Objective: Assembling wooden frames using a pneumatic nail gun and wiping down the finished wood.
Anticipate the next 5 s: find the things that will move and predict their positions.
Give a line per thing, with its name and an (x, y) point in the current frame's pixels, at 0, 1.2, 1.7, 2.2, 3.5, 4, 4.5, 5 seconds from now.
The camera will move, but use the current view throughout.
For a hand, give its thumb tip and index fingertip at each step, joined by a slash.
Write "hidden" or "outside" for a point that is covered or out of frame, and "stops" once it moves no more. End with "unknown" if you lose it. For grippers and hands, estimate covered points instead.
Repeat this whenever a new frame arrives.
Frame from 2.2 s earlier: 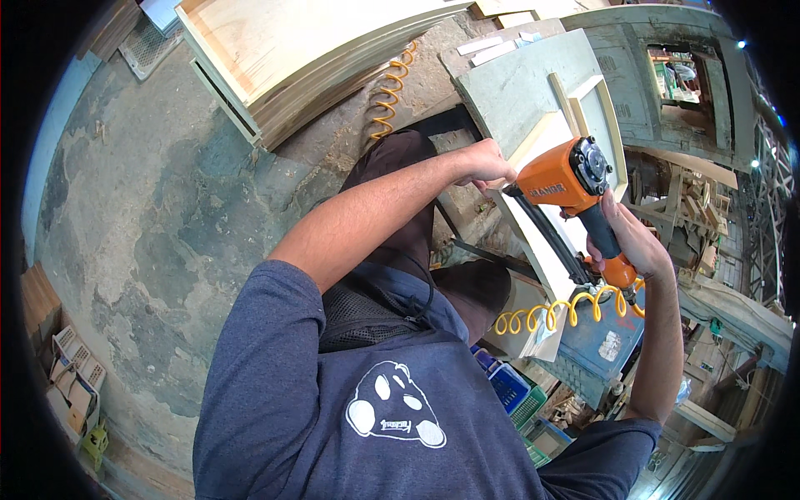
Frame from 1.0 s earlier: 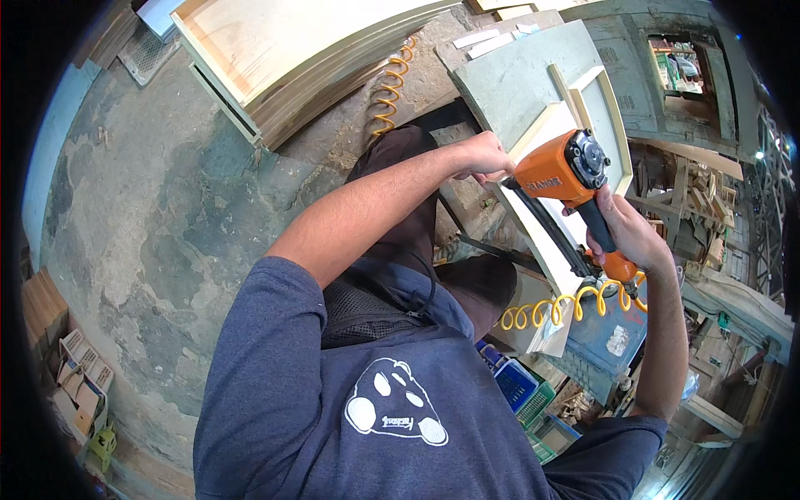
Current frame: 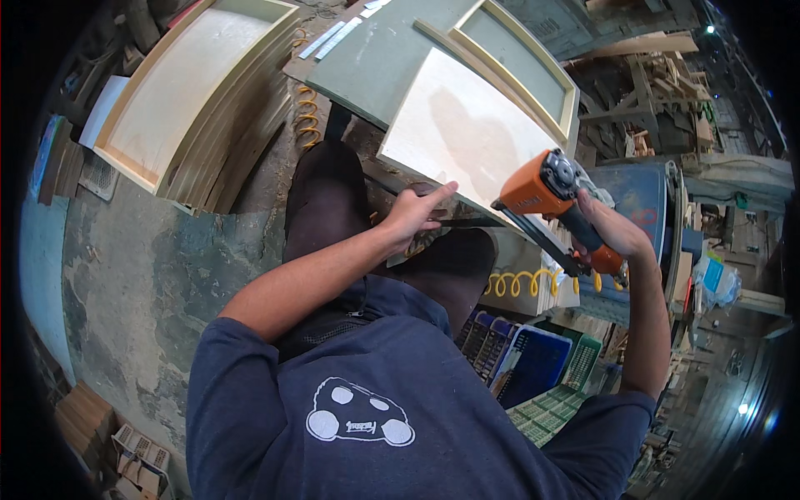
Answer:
orange pneumatic nail gun: (558, 207) (546, 199) (546, 197) (579, 235) (584, 324) (586, 323) (572, 294) (520, 250)
wooden tray with plywood base: (470, 137) (467, 136) (470, 137) (473, 140) (470, 182) (512, 192) (513, 194) (522, 183)
yellow coiled air hose: (531, 282) (535, 270) (537, 271) (539, 271) (528, 333) (526, 334) (527, 330) (520, 312)
left hand: (453, 181)/(444, 191) (478, 198)/(477, 204) (478, 195)/(477, 202) (472, 196)/(472, 198) (419, 199)/(416, 204) (462, 192)/(452, 198) (464, 195)/(460, 196) (451, 217)/(449, 223)
right hand: (583, 183)/(576, 236) (564, 181)/(554, 219) (563, 179)/(550, 215) (607, 226)/(589, 265) (612, 334)/(580, 335) (616, 331)/(582, 336) (609, 294)/(576, 310) (543, 238)/(528, 273)

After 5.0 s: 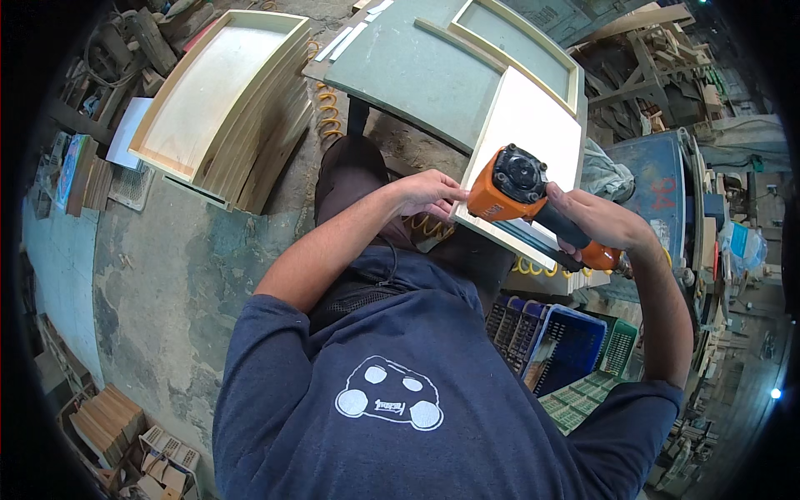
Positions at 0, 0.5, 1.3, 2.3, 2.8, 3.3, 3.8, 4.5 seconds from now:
orange pneumatic nail gun: (531, 204) (520, 199) (518, 199) (513, 199) (559, 211) (571, 239) stops
left hand: (468, 191)/(467, 200) (467, 193)/(467, 200) (467, 193)/(465, 200) (467, 193)/(467, 199) (471, 193)/(470, 200) (484, 215)/(474, 215) (503, 236)/(503, 245) (500, 237)/(501, 245)
right hand: (548, 185)/(545, 231) (529, 178)/(535, 220) (526, 179)/(532, 219) (522, 173)/(530, 220) (578, 191)/(567, 238) (579, 222)/(573, 262) (576, 223)/(582, 266) (574, 223)/(580, 264)

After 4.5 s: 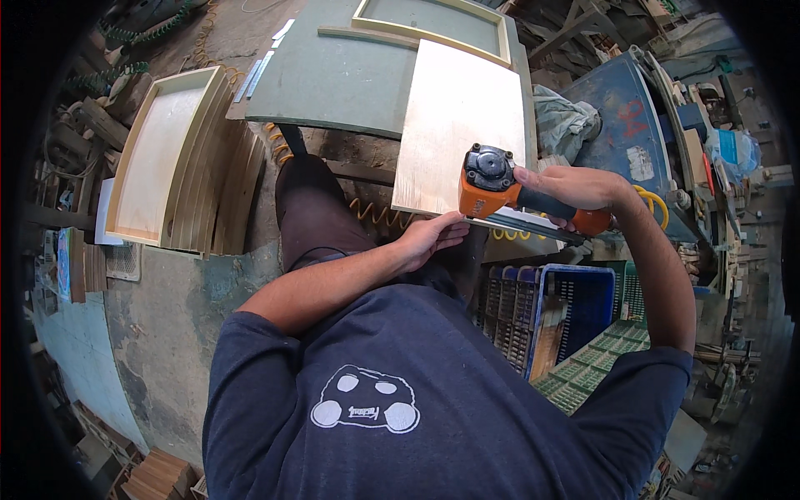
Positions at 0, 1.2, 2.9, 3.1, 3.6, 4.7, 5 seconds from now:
orange pneumatic nail gun: (512, 194) (518, 196) (458, 257) (455, 273) (455, 273) (454, 257) (472, 270)
wooden tray with plywood base: (464, 127) (462, 127) (361, 147) (375, 137) (430, 155) (453, 131) (453, 129)
yellow coiled air hose: (512, 232) (515, 233) (548, 282) (549, 285) (549, 285) (543, 287) (558, 286)
left hand: (457, 211)/(465, 219) (457, 212)/(461, 217) (264, 104)/(275, 106) (284, 75)/(291, 80) (348, 38)/(342, 32) (383, 173)/(394, 184) (394, 189)/(394, 191)
right hand: (514, 174)/(545, 217) (522, 178)/(549, 220) (451, 288)/(471, 248) (473, 222)/(463, 213) (461, 244)/(452, 240) (455, 294)/(471, 235) (485, 305)/(487, 245)

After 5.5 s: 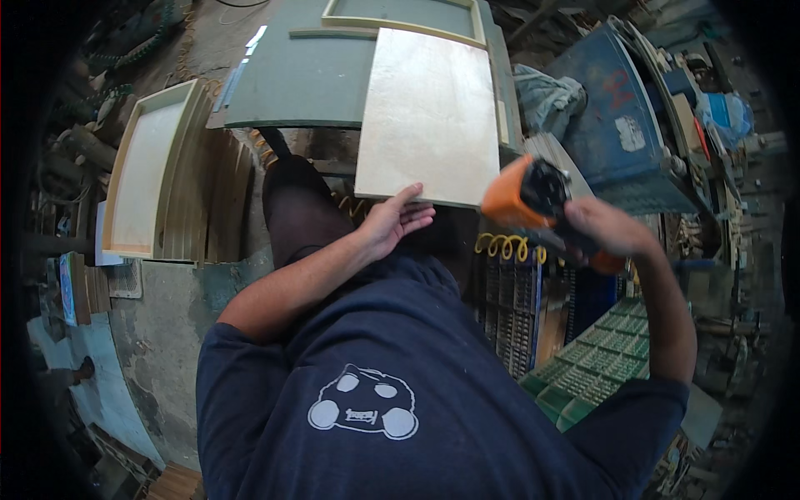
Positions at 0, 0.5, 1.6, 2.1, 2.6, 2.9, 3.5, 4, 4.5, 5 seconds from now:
orange pneumatic nail gun: (548, 210) (528, 171) (518, 171) (476, 170) (473, 170) (471, 169) (470, 170) (490, 169) (528, 252) (483, 247)
wooden tray with plywood base: (429, 115) (432, 117) (431, 118) (428, 115) (428, 115) (426, 115) (427, 115) (430, 115) (426, 117) (404, 94)
yellow coiled air hose: (510, 247) (521, 223) (510, 223) (492, 212) (491, 213) (489, 213) (490, 213) (494, 214) (612, 238) (579, 294)
left hand: (418, 185)/(425, 195) (422, 199)/(429, 207) (428, 211)/(420, 221) (419, 194)/(429, 202) (424, 195)/(431, 203) (424, 195)/(431, 202) (421, 195)/(430, 202) (426, 195)/(432, 204) (399, 189)/(408, 189) (381, 122)/(388, 104)
right hand: (562, 207)/(560, 242) (528, 153)/(561, 201) (519, 151)/(547, 197) (469, 147)/(500, 183) (464, 146)/(493, 177) (463, 146)/(497, 181) (459, 146)/(499, 185) (486, 145)/(525, 190) (541, 299)/(526, 246) (493, 281)/(493, 235)

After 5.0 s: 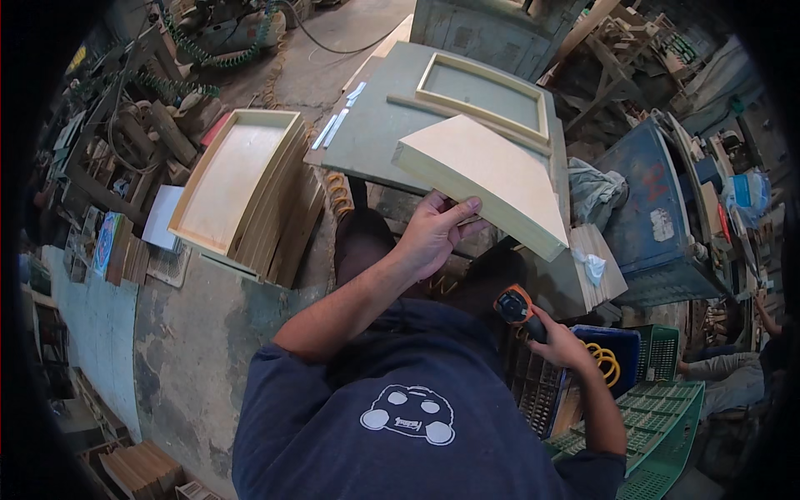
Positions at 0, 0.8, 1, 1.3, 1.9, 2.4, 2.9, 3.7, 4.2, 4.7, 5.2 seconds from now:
orange pneumatic nail gun: (525, 317) (494, 302) (493, 305) (490, 306) (489, 303) (486, 305) (490, 299) (637, 242) (632, 236) (638, 238) (648, 271)
wooden tray with plywood base: (485, 179) (443, 165) (423, 113) (300, 101) (230, 162) (229, 170) (232, 164) stops
yellow coiled air hose: (601, 362) (563, 353) (561, 356) (558, 364) (559, 358) (556, 359) (557, 357) (586, 318) (577, 324) (579, 322) (588, 324)
left hand: (471, 200)/(477, 187) (421, 165)/(393, 143) (402, 165)/(389, 104) (249, 149)/(251, 130) (193, 228)/(194, 226) (195, 238)/(198, 229) (244, 232)/(230, 222) (213, 242)/(207, 234) (209, 245)/(199, 235) (227, 220)/(214, 203) (549, 282)/(554, 275)
right hand: (529, 346)/(535, 307) (491, 336)/(504, 295) (493, 336)/(506, 296) (497, 336)/(509, 295) (497, 336)/(511, 294) (499, 339)/(514, 295) (501, 335)/(519, 292) (627, 271)/(635, 258) (623, 259)/(628, 251) (628, 263)/(633, 257) (635, 297)/(642, 292)

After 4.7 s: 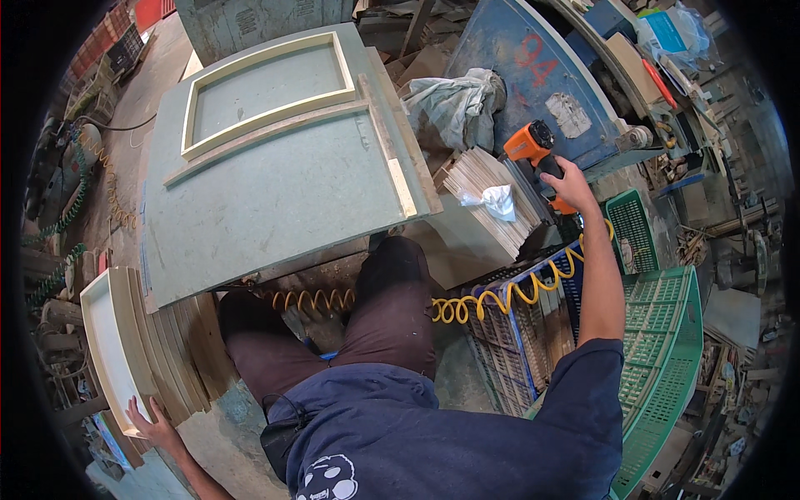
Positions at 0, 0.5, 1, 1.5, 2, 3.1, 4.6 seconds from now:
orange pneumatic nail gun: (540, 156) (564, 208) (564, 260) (533, 168) (528, 161) (525, 171) (525, 171)
open rectangular wooden frame: (268, 92) (268, 92) (268, 92) (268, 92) (268, 92) (262, 90) (273, 285)
yellow coiled air hose: (502, 297) (512, 301) (504, 301) (518, 299) (507, 302) (538, 307) (538, 307)
left hand: (148, 402)/(132, 397) (435, 285)/(438, 273) (490, 210)/(485, 192) (470, 203)/(476, 185) (485, 222)/(495, 196) (249, 212)/(242, 203) (216, 355)/(202, 313)
right hand: (542, 177)/(546, 162) (568, 228)/(575, 212) (567, 277)/(578, 261) (537, 182)/(540, 170) (538, 175)/(544, 157) (289, 115)/(288, 102) (419, 277)/(386, 258)

